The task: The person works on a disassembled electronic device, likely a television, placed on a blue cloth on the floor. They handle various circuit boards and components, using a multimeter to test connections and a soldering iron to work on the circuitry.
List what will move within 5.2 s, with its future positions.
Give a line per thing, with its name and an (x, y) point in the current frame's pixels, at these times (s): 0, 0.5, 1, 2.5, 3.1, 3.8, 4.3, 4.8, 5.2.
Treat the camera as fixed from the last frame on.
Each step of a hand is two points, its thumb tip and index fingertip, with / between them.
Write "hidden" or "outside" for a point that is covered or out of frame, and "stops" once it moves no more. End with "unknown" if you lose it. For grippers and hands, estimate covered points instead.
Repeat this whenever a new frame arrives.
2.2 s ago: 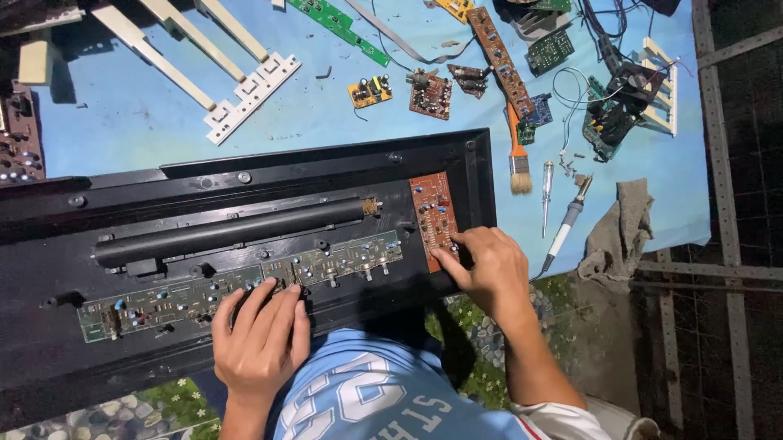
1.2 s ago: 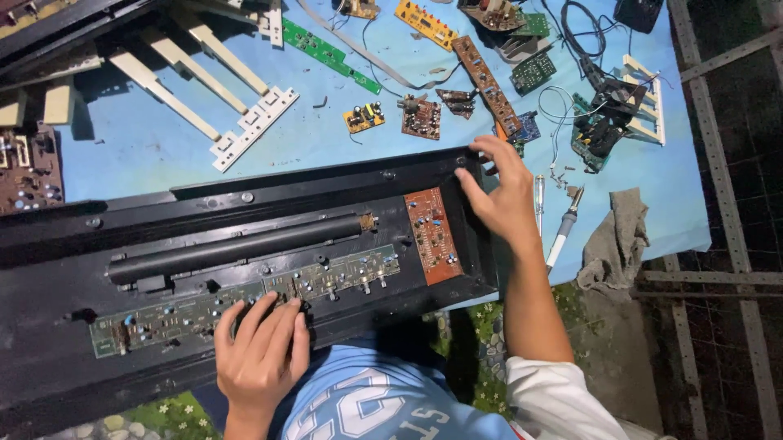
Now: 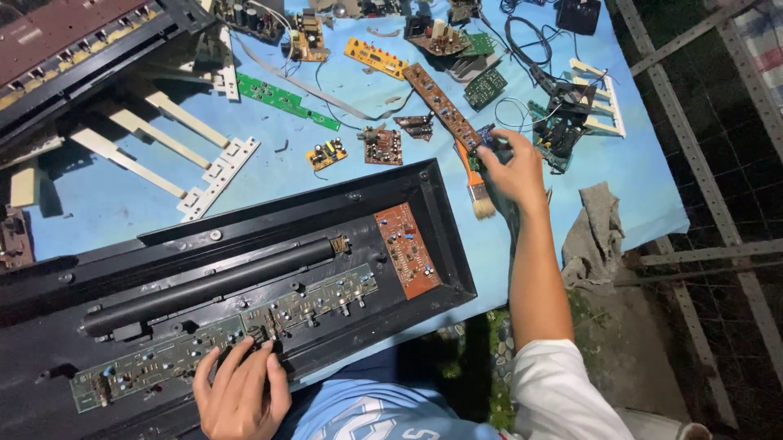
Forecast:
dark power supply board with green underside: (485, 88) (491, 91) (482, 105) (480, 100) (437, 120) outside outside outside outside
left hand: (269, 355)/(274, 351) (268, 358)/(271, 354) (270, 356)/(270, 352) (266, 355)/(268, 350) (267, 355)/(264, 351) outside outside outside outside
right hand: (482, 149)/(490, 132) (488, 91)/(492, 81) (504, 95)/(504, 94) (498, 108)/(503, 105) (470, 129)/(473, 111) (22, 320)/outside outside outside outside

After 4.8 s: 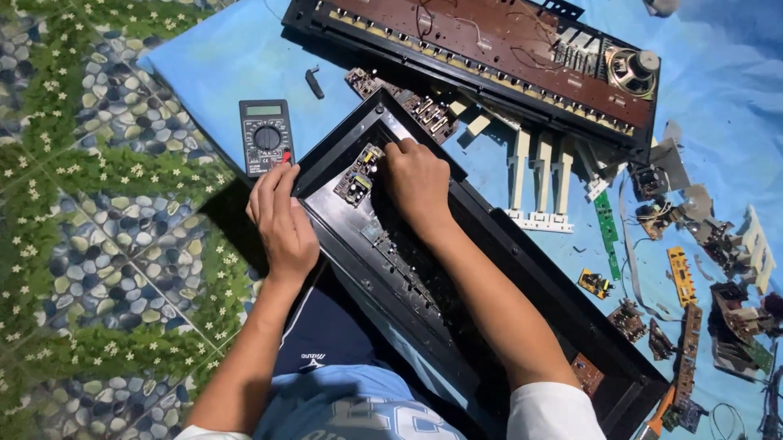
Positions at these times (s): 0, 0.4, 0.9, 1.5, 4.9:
dark power supply board with green underside: (361, 175) (363, 176) (366, 177) (383, 164) (383, 172)
right hand: (394, 155)/(393, 152) (389, 155)/(389, 157) (403, 179)/(391, 163) (408, 185)/(399, 174) (698, 425)/(720, 419)

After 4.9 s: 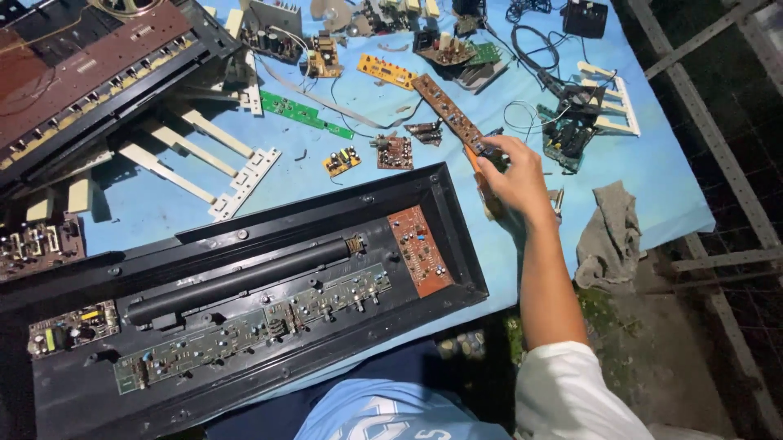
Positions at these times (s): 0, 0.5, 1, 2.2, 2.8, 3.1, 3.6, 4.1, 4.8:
square brown circuit board: (394, 152) (394, 152) (393, 150) (52, 419) (51, 415) (53, 399) (45, 400) (39, 405) (36, 406)
right hand: (481, 160)/(483, 141) (432, 150)/(432, 125) (383, 148)/(379, 124) (39, 418)/(70, 404) (77, 424)/(67, 410) (82, 408)/(87, 390) (77, 407)/(58, 405) (74, 412)/(52, 414) (74, 407)/(55, 408)

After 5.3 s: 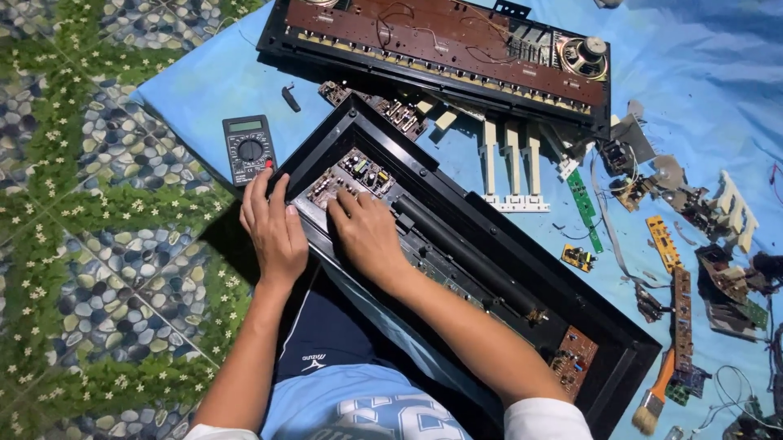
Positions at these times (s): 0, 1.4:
right hand: (339, 211)/(331, 202) (381, 194)/(376, 176)

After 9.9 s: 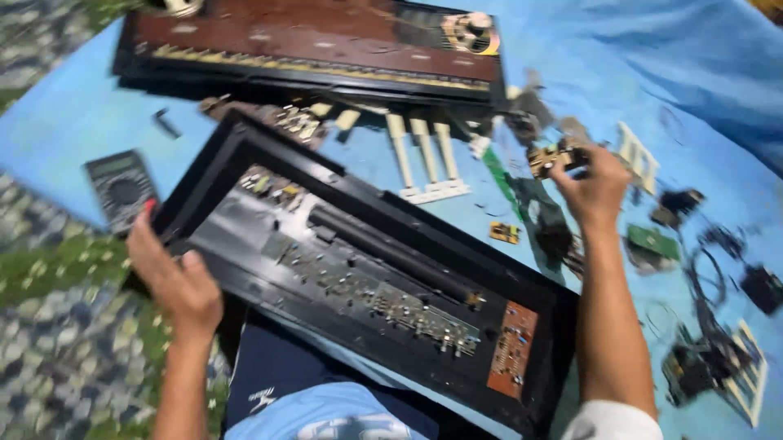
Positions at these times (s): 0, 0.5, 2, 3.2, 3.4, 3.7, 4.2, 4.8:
tan circuit board with transformer: (554, 159) (256, 227) (216, 233) stops
left hand: (185, 256)/(143, 223) (167, 272)/(124, 237) (149, 290)/(123, 257) (128, 266)/(78, 240) (151, 255)/(123, 225) (171, 255)/(134, 225) stops
right hand: (558, 164)/(570, 153) (271, 224)/(274, 193) (215, 228)/(256, 205) (250, 207)/(236, 193) (237, 233)/(221, 208) (245, 231)/(234, 216) (249, 230)/(235, 216) (250, 224)/(237, 207)

